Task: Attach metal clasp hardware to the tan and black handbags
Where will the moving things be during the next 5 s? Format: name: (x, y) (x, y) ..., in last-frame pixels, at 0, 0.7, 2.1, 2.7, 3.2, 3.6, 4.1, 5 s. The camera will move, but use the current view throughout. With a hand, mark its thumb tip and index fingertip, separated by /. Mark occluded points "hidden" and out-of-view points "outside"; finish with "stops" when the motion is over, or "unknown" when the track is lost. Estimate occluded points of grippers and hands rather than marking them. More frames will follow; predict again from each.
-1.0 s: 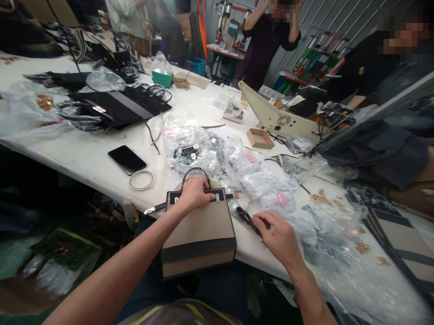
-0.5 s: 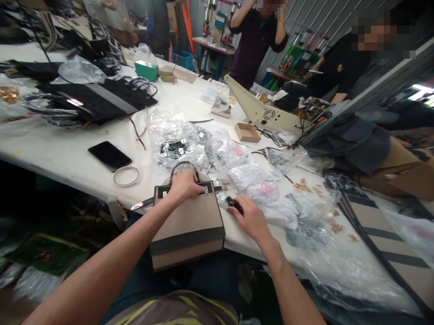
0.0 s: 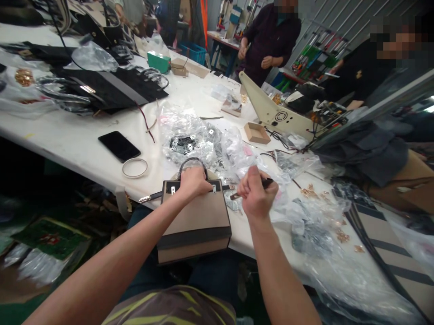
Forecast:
black metal hand tool: (251, 190) (228, 181) (224, 182) (224, 176) (224, 182) (254, 194) (250, 204) (250, 204)
beige tape strip: (123, 202) (123, 202) (123, 202) (123, 202) (123, 202) (123, 202) (123, 202) (114, 206)
left hand: (210, 187)/(204, 182) (209, 186)/(204, 181) (207, 188)/(204, 181) (206, 188)/(204, 181) (205, 187)/(204, 181) (207, 187)/(204, 181) (178, 204)/(181, 185) (112, 202)/(109, 194)
right hand: (252, 168)/(251, 189) (218, 164)/(221, 182) (218, 158)/(220, 178) (217, 153)/(220, 174) (213, 163)/(216, 182) (237, 162)/(247, 178) (220, 199)/(216, 183) (193, 213)/(186, 199)

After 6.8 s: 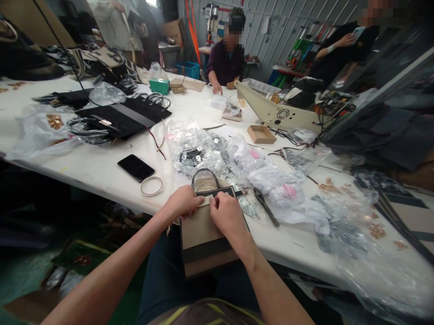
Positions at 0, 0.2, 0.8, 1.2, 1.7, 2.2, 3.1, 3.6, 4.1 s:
beige tape strip: (202, 202) (205, 202) (199, 202) (168, 171) (198, 222) (190, 213) (195, 219) (234, 219) (237, 210)
left hand: (204, 199)/(195, 212) (204, 200)/(196, 211) (198, 205)/(190, 218) (177, 178)/(176, 192) (200, 229)/(201, 241) (193, 210)/(199, 224) (205, 224)/(208, 245) (238, 224)/(235, 253) (241, 211)/(248, 223)
right hand: (213, 198)/(215, 204) (213, 196)/(216, 202) (207, 199)/(208, 204) (208, 197)/(209, 204) (198, 212)/(200, 216) (190, 202)/(186, 208) (187, 205)/(187, 212) (241, 215)/(239, 211) (241, 197)/(239, 200)

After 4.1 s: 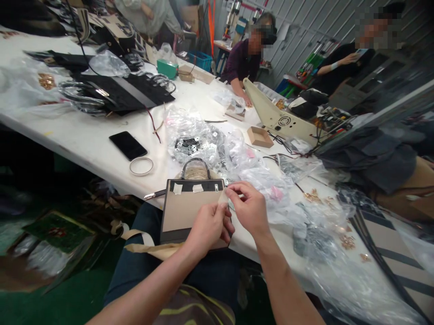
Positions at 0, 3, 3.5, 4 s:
tan and black handbag: (192, 212) outside outside hidden
beige tape strip: (222, 200) hidden hidden (71, 212)
right hand: (229, 188)/(227, 191) outside outside (212, 231)/(208, 222)

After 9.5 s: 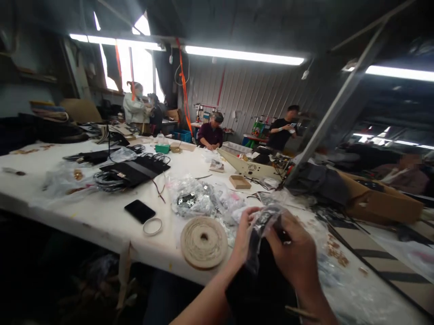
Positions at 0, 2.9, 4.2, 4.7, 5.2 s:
black handbag: (261, 280) (210, 258) (209, 253) (211, 255) (213, 256)
small gold clasp: hidden (318, 223) (221, 214) (212, 219) (219, 224)
left hand: (259, 209)/(258, 208) (193, 224)/(196, 226) (195, 222)/(191, 235) (197, 224)/(195, 235) (198, 227)/(197, 235)
right hand: (265, 223)/(267, 225) (317, 222)/(320, 222) (218, 214)/(215, 213) (210, 221)/(211, 226) (217, 223)/(218, 225)

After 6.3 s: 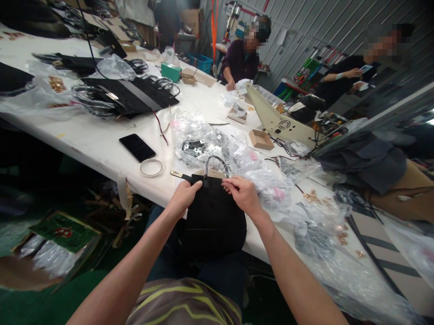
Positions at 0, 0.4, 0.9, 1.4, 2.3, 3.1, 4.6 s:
black handbag: (214, 217) (214, 216) (213, 215) (214, 216) (214, 218) (214, 218) (229, 207)
small gold clasp: (224, 183) (221, 185) (220, 185) (219, 186) (216, 190) (217, 190) hidden
right hand: (226, 183)/(221, 184) (224, 187)/(220, 186) (224, 188)/(220, 186) (220, 188)/(219, 193) (218, 192)/(216, 199) (221, 190)/(231, 167) (231, 186)/(233, 183)

